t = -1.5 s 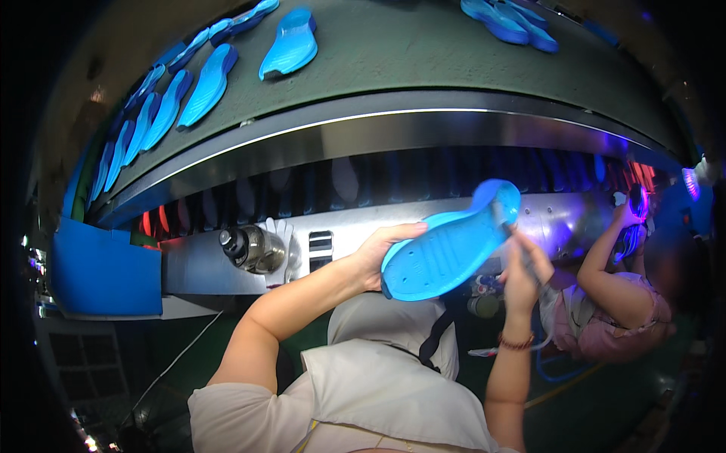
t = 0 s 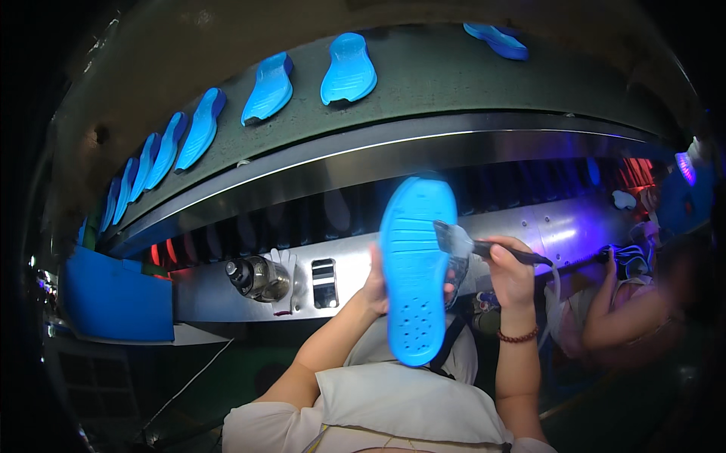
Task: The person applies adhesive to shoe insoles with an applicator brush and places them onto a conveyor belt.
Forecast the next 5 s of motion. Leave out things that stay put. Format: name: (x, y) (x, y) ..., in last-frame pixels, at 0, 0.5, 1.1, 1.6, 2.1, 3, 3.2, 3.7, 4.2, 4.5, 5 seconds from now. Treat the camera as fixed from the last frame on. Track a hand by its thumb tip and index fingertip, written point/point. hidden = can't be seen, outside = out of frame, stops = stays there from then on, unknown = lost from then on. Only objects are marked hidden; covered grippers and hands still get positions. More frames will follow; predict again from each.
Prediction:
black-handled adhesive brush: (490, 249) (439, 321) (459, 288) (467, 298) (458, 302) (490, 275) (486, 325) (453, 340) (457, 320) (461, 270) (459, 278)
blue shoe sole: (416, 270) (400, 252) (416, 243) (382, 204) (445, 190) (432, 260) (412, 254) (400, 248) (387, 214) (422, 184) (428, 165)
left hand: (365, 243)/(442, 250) (355, 226)/(414, 230) (350, 217)/(430, 219) (314, 195)/(394, 175) (378, 213)/(420, 207) (375, 220)/(398, 244) (349, 197)/(388, 221) (342, 208)/(410, 205) (322, 172)/(399, 167) (362, 207)/(417, 195) (360, 175)/(407, 171)
right hand: (495, 251)/(489, 238) (422, 316)/(420, 306) (450, 291)/(446, 273) (454, 308)/(452, 293) (454, 311)/(445, 294) (482, 298)/(476, 280) (481, 338)/(478, 317) (444, 345)/(439, 333) (446, 330)/(440, 315) (460, 278)/(460, 261) (452, 286)/(447, 269)

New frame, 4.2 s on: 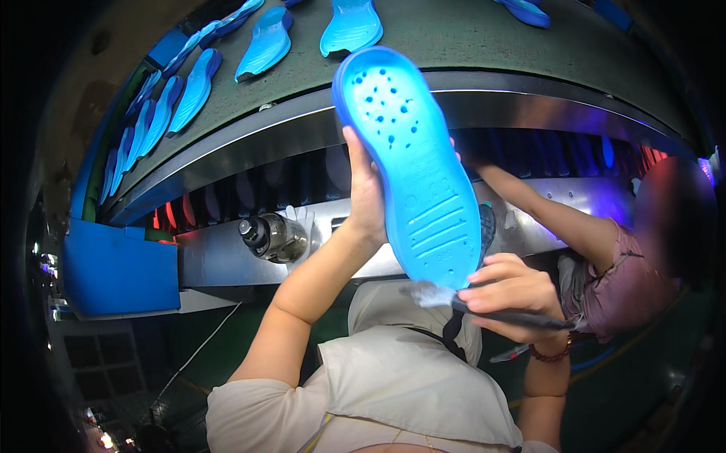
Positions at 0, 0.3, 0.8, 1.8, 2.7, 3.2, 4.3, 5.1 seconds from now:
black-handled adhesive brush: (490, 309) (500, 254) (499, 264) (538, 261) (552, 247) (567, 253) (500, 208) (509, 219)
blue shoe sole: (411, 176) (455, 147) (460, 125) (464, 221) (377, 22) stops
blue shoe sole: (524, 11) (524, 11) (524, 11) (524, 11) (524, 11) (581, 49) (413, 219) (405, 210)
left hand: (343, 128)/(437, 127) (395, 174)/(458, 164) (390, 133)/(447, 133) (455, 196)/(453, 210) (512, 36)/(520, 39) (507, 66)/(494, 61) (395, 180)/(451, 177) (384, 163)/(459, 156)
right hand: (477, 318)/(474, 304) (499, 264)/(499, 243) (489, 271)/(487, 254) (526, 271)/(519, 255) (554, 246)/(546, 236) (563, 257)/(563, 242) (488, 223)/(482, 209) (509, 220)/(498, 205)

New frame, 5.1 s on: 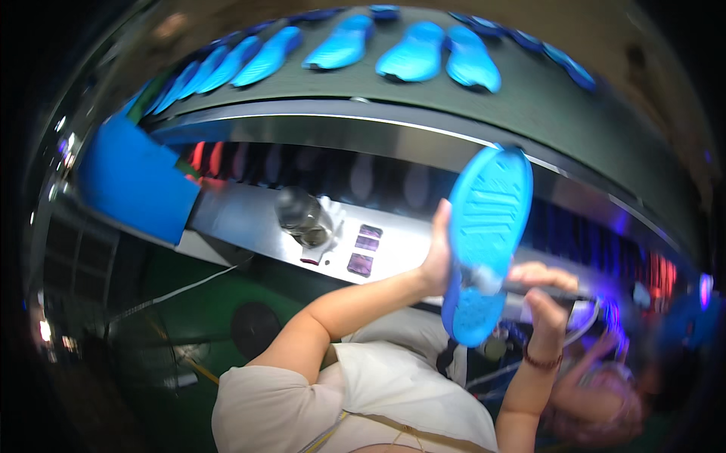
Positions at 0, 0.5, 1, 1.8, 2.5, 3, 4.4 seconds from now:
black-handled adhesive brush: (528, 288) (521, 338) (519, 332) (499, 334) (483, 357) (508, 356) (500, 365)
blue shoe sole: (485, 243) (488, 231) (485, 227) (455, 220) (528, 275) (491, 290) (475, 237)
left hand: (441, 199)/(504, 219) (431, 206)/(516, 217) (426, 205)/(513, 211) (390, 199)/(478, 201) (487, 249)/(506, 276) (484, 255)/(484, 276) (441, 179)/(498, 200)
right hand: (527, 288)/(523, 273) (515, 343)/(518, 329) (513, 342)/(519, 323) (492, 341)/(500, 321) (470, 360)/(473, 346) (501, 359)/(501, 348) (486, 371)/(493, 357)

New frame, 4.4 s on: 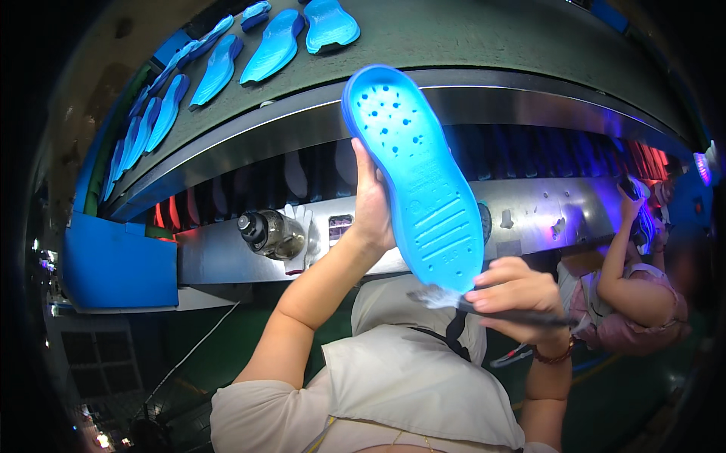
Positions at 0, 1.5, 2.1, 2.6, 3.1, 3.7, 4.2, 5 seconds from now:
black-handled adhesive brush: (493, 310) (431, 295) (449, 259) (512, 226) (533, 280) (539, 266) (519, 261) (485, 262)
blue shoe sole: (417, 183) (348, 225) (417, 215) (452, 218) (482, 189) (383, 9) stops
left hand: (351, 141)/(425, 135) (393, 184)/(404, 218) (397, 195)/(426, 214) (432, 206)/(456, 222) (429, 182)/(454, 198) (442, 146)/(463, 153) (465, 279)/(454, 240) (470, 274)/(461, 242)
right hand: (481, 321)/(480, 304) (420, 297)/(410, 283) (441, 260)/(438, 247) (502, 221)/(514, 210) (573, 288)/(542, 266) (542, 267)/(545, 249) (534, 270)/(526, 258) (484, 250)/(485, 246)

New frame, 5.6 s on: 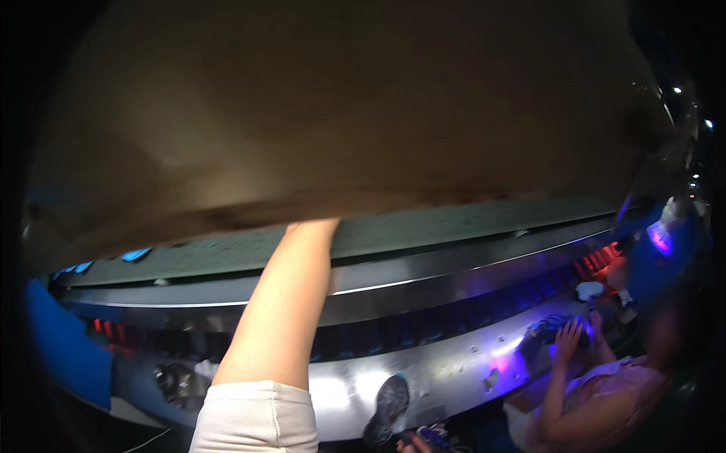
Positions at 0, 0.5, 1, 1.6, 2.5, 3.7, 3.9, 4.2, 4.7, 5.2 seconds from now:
black-handled adhesive brush: (408, 439) (424, 430) (399, 414) outside outside outside outside outside outside outside
blue shoe sole: (304, 197) (254, 314) (329, 436) (320, 429) (276, 387) outside outside (325, 450) (339, 417) (331, 421)
left hand: (355, 181)/(345, 179) (204, 339)/(205, 324) (290, 396)/(368, 419) (283, 392)/(353, 408) (224, 370)/(323, 367) (321, 442)/(345, 449) (308, 432)/(333, 443) (285, 391)/(320, 414) (304, 379)/(368, 391) (276, 374)/(358, 384)
right hand: (433, 421)/(430, 411) (416, 433)/(420, 420) (396, 412)/(395, 397) outside outside outside outside outside outside outside

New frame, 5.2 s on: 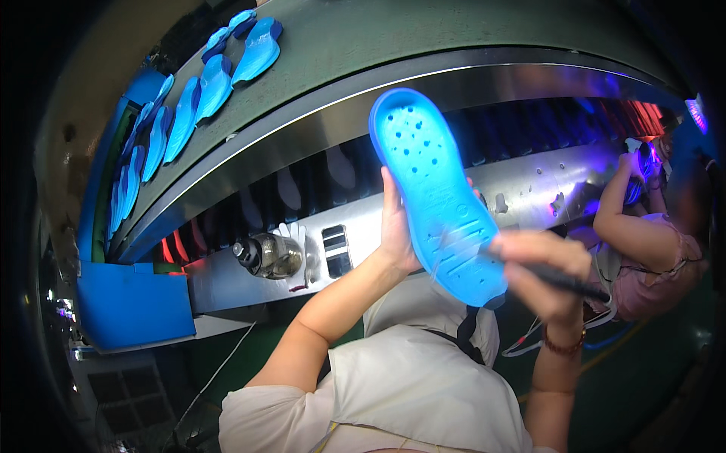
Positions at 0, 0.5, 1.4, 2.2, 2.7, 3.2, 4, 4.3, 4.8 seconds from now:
black-handled adhesive brush: (531, 267) (533, 285) (529, 260) (546, 282) (577, 270) (558, 231) (513, 246) (581, 232) (527, 273)
blue shoe sole: (438, 198) (433, 175) (498, 146) (491, 241) (472, 240) (490, 228) (462, 201) (436, 89) outside
left hand: (376, 168)/(456, 161) (370, 140)/(454, 140) (411, 157)/(472, 147) (482, 187)/(491, 215) (454, 182)/(461, 205) (452, 186)/(483, 202) (428, 180)/(456, 186) (373, 61)/(431, 57) (465, 247)/(472, 262)
right hand: (498, 275)/(499, 254) (517, 300)/(518, 282) (517, 274)/(514, 249) (540, 289)/(530, 278) (573, 285)/(565, 269) (551, 231)/(545, 220) (490, 216)/(491, 207) (600, 241)/(591, 227) (538, 285)/(537, 274)

